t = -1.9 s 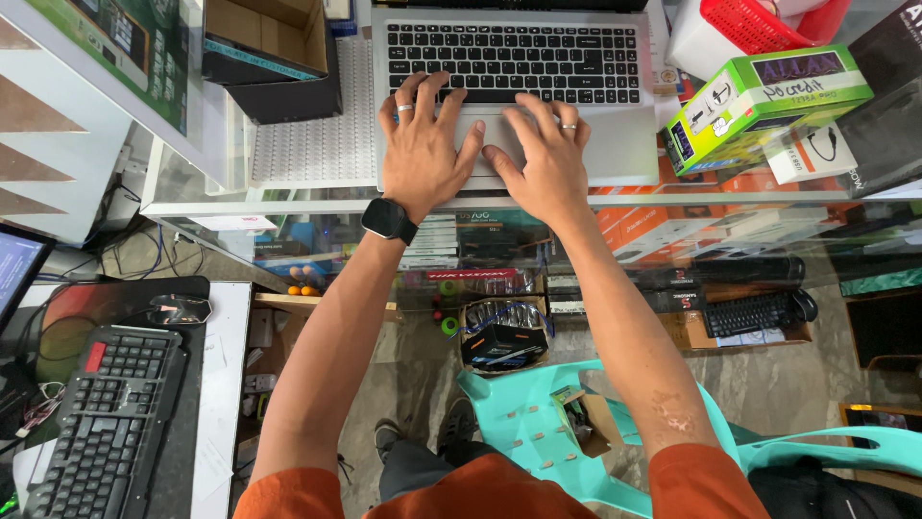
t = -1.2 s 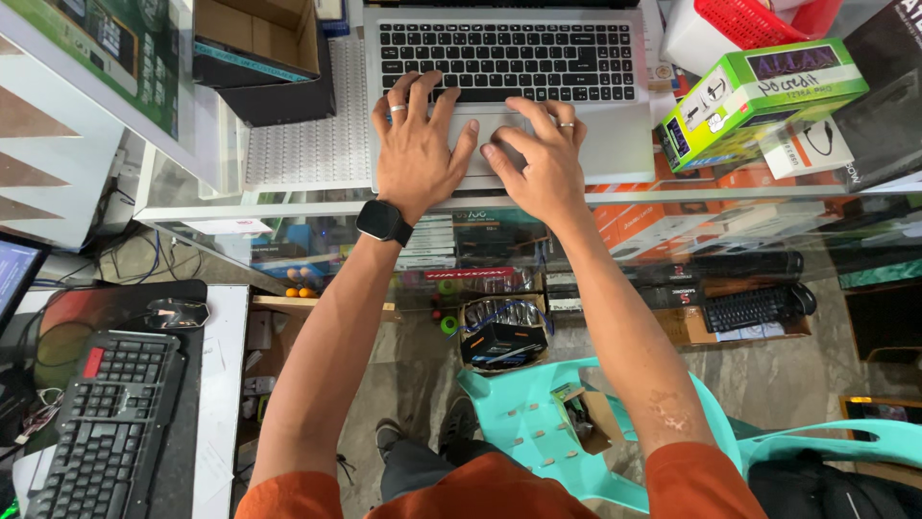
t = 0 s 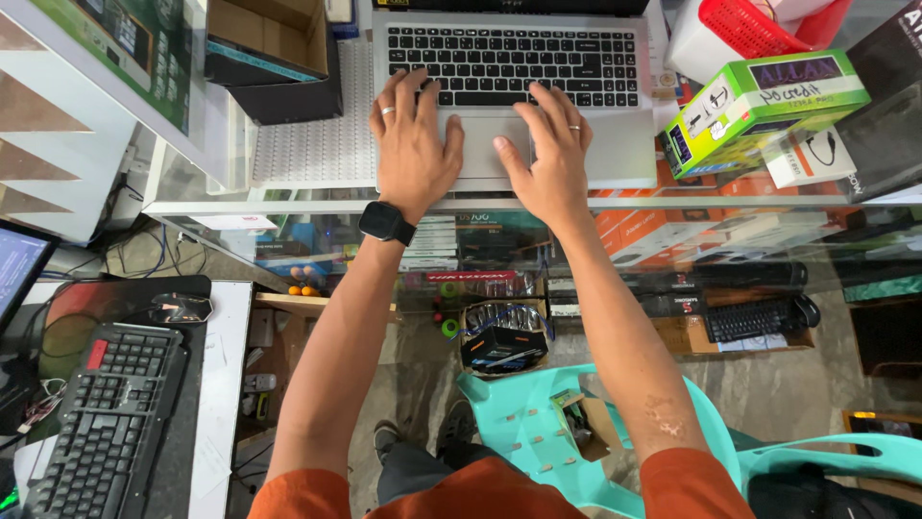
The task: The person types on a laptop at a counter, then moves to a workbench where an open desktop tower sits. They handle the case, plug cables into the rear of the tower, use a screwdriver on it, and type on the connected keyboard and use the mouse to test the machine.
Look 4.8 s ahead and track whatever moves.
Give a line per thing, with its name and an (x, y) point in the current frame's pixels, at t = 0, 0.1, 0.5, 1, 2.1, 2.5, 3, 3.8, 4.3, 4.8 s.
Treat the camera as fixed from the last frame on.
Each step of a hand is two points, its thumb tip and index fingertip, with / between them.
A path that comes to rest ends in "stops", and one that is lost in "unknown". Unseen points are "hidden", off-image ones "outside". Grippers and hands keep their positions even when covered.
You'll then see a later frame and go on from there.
left hand: (452, 122)/(435, 87) (439, 122)/(430, 88) (450, 122)/(441, 86) (466, 94)/(445, 67) (479, 96)/(475, 54) (470, 92)/(459, 47) (470, 89)/(456, 45) (496, 94)/(480, 54) (477, 94)/(473, 49) (468, 90)/(453, 41)
right hand: (498, 142)/(518, 110) (507, 138)/(525, 107) (516, 138)/(526, 108) (522, 136)/(530, 104) (518, 108)/(510, 93) (530, 100)/(526, 97) (521, 103)/(513, 84) (530, 95)/(522, 67) (524, 89)/(525, 77) (509, 97)/(509, 84)

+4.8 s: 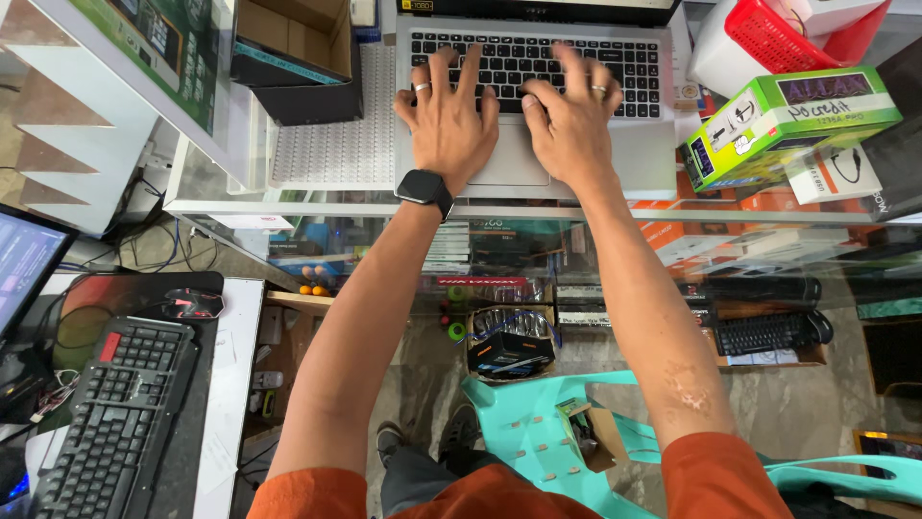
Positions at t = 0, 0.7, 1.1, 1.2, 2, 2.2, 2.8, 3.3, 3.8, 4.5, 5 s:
left hand: (486, 96)/(473, 47) (484, 93)/(459, 51) (496, 101)/(465, 61) (501, 103)/(469, 64) (499, 104)/(472, 70) stops
right hand: (526, 104)/(527, 91) (506, 165)/(511, 155) (501, 153)/(517, 131) (501, 152)/(520, 126) (498, 158)/(518, 135) (500, 160)/(518, 144) (501, 155)/(515, 134) (501, 152)/(523, 123) (502, 151)/(523, 123) (510, 151)/(520, 146) (501, 155)/(522, 121)

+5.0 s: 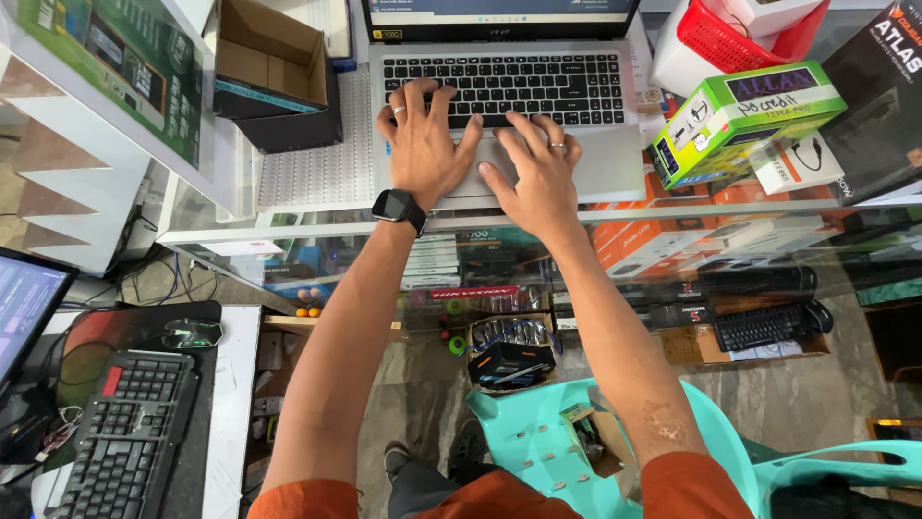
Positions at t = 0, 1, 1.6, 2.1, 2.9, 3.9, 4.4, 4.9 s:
right hand: (483, 169)/(501, 135) (481, 176)/(494, 158) (482, 174)/(496, 165) (478, 179)/(496, 164) (485, 171)/(502, 143) (483, 171)/(499, 145) (482, 173)/(497, 154) (482, 175)/(499, 153)

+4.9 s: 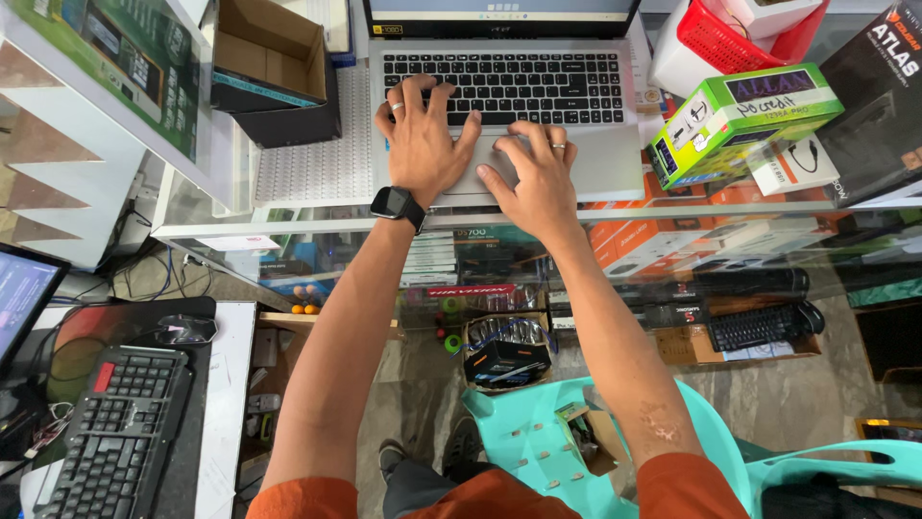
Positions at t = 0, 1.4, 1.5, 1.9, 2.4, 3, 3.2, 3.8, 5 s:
left hand: (475, 117)/(449, 91) (476, 116)/(451, 90) (476, 116)/(450, 90) (475, 116)/(450, 90) (475, 114)/(450, 90) (438, 152)/(426, 130) (389, 222)/(374, 199) outside outside
right hand: (480, 173)/(497, 151) (475, 174)/(497, 146) (475, 173)/(497, 146) (475, 175)/(497, 148) (478, 171)/(499, 127) (504, 165)/(511, 152) (451, 193)/(454, 186) (220, 491)/(208, 492) outside

